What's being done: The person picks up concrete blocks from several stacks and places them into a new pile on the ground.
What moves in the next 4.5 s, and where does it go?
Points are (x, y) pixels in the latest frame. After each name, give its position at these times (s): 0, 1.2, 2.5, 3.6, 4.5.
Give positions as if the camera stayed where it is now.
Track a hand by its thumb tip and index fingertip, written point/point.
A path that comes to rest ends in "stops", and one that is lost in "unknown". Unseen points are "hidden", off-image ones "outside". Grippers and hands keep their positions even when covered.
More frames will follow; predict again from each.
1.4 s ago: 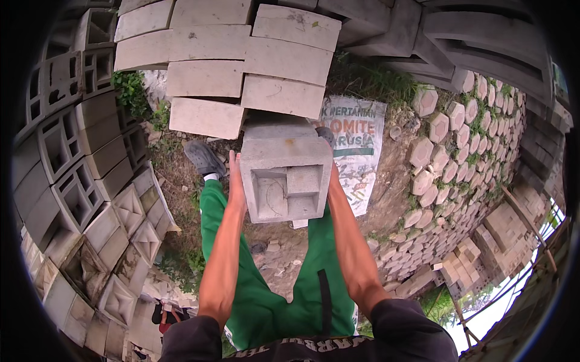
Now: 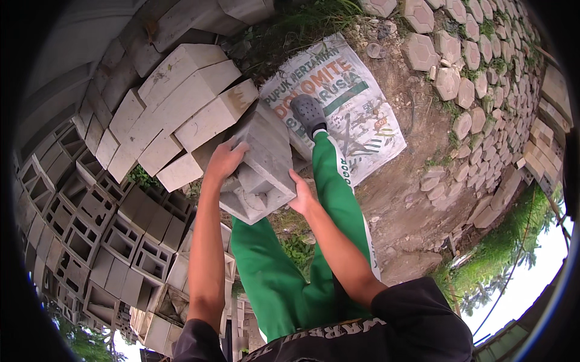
light gray square concrete vent block: (256, 179) (253, 178) (244, 155) stops
left hand: (244, 144)/(238, 141) (249, 140)/(235, 137) (276, 277)/(291, 280) (480, 245)/(470, 243) (536, 165)/(533, 162)
right hand: (292, 168)/(279, 171) (278, 172)/(274, 169) (329, 242)/(330, 233) (467, 203)/(462, 198) (516, 177)/(511, 171)

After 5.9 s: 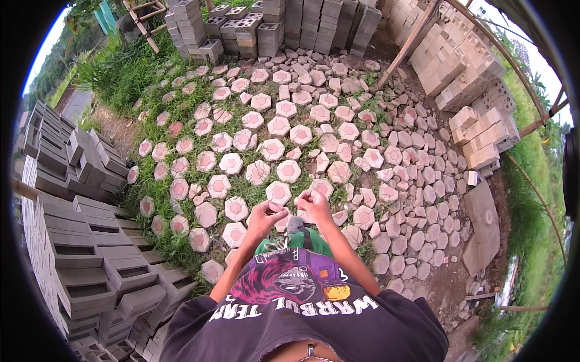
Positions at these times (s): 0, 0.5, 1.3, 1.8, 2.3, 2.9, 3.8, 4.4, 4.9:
left hand: (284, 214)/(279, 214) (309, 169)/(295, 178) (278, 84)/(283, 87) (267, 74)/(269, 75) (290, 40)/(290, 38) (293, 33)/(294, 32) (279, 11)/(280, 10) (271, 8)/(272, 7) (289, 7)/(288, 8)
right hand: (296, 201)/(298, 200) (319, 170)/(321, 176) (314, 92)/(310, 97) (296, 72)/(294, 72) (313, 43)/(312, 43) (316, 35)/(314, 34) (299, 13)/(300, 15) (290, 7)/(289, 8) (299, 10)/(300, 12)

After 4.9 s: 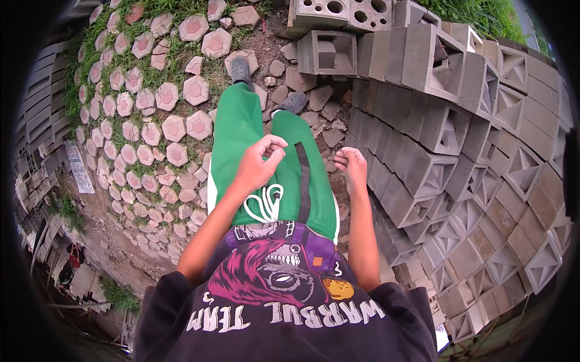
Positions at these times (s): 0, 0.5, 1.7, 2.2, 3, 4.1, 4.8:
dark gray square concrete vent block: (333, 52) (333, 52) (333, 60) (311, 78) (243, 100) (105, 93) (92, 104)
left hand: (281, 151)/(284, 147) (295, 99)/(289, 98) (319, 43)/(315, 43) (289, 79)/(281, 67) (195, 91)/(221, 89) (108, 139)/(113, 117) (99, 148)/(102, 130)
right hand: (346, 149)/(342, 150) (317, 138)/(314, 140) (323, 75)/(328, 76) (316, 100)/(320, 96) (276, 64)/(278, 63) (89, 75)/(95, 85) (79, 89)/(88, 97)

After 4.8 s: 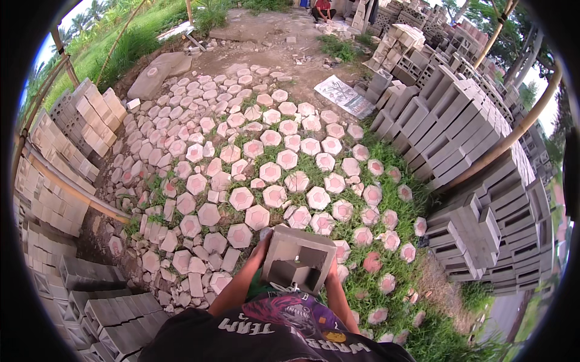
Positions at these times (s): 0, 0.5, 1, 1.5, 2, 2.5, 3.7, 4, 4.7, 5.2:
dark gray square concrete vent block: (298, 260) (293, 214) (272, 200) (282, 153) (303, 123) (315, 95) (330, 57) (334, 58) (343, 48) (346, 49)
left hand: (269, 229)/(282, 235) (269, 181)/(278, 192) (242, 182)/(253, 190) (258, 138)/(265, 147) (285, 102)/(289, 114) (303, 76)/(306, 88) (318, 43)/(321, 51) (323, 47)/(327, 54) (336, 39)/(338, 45) (341, 39)/(343, 45)
right hand: (335, 248)/(320, 245) (327, 204)/(316, 203) (302, 177)/(289, 186) (307, 132)/(296, 140) (329, 117)/(318, 119) (336, 95)/(331, 95) (345, 56)/(339, 58) (350, 57)/(344, 58) (355, 50)/(352, 50) (359, 52)/(355, 52)

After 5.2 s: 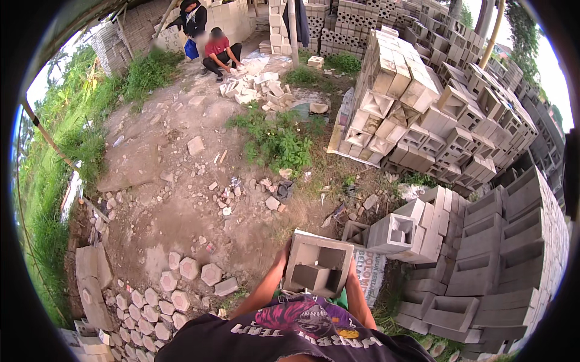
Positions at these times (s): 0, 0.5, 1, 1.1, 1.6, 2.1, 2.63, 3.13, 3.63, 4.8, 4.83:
dark gray square concrete vent block: (317, 265) (353, 235) (377, 230) (379, 231) (374, 223) (357, 227) (354, 236) (355, 236) (357, 235) (361, 231) (361, 231)
left hand: (290, 238)/(302, 245) (329, 208)/(337, 217) (368, 199)/(368, 212) (372, 201)/(369, 214) (379, 204)/(370, 214) (359, 213)/(352, 220) (361, 229)/(352, 224) (366, 229)/(358, 225) (365, 228)/(360, 230) (367, 217)/(357, 226) (369, 215)/(359, 225)
right hand: (350, 252)/(338, 250) (379, 228)/(370, 225) (395, 245)/(388, 240) (395, 248)/(389, 243) (375, 257)/(373, 253) (357, 252)/(355, 248) (355, 254)/(353, 252) (356, 255)/(354, 253) (359, 253)/(356, 251) (374, 228)/(369, 232) (376, 226)/(371, 230)

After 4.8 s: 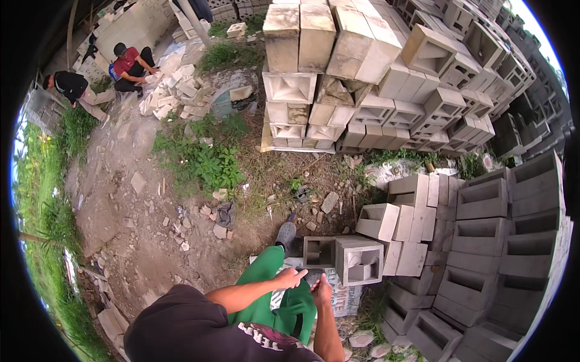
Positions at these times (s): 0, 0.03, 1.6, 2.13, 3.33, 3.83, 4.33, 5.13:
left hand: (307, 274)/(295, 286) (307, 274)/(296, 286) (295, 331)/(295, 327) outside outside outside outside unknown
right hand: (322, 276)/(316, 283) (324, 276)/(318, 282) (292, 356)/(294, 355) outside outside outside outside unknown

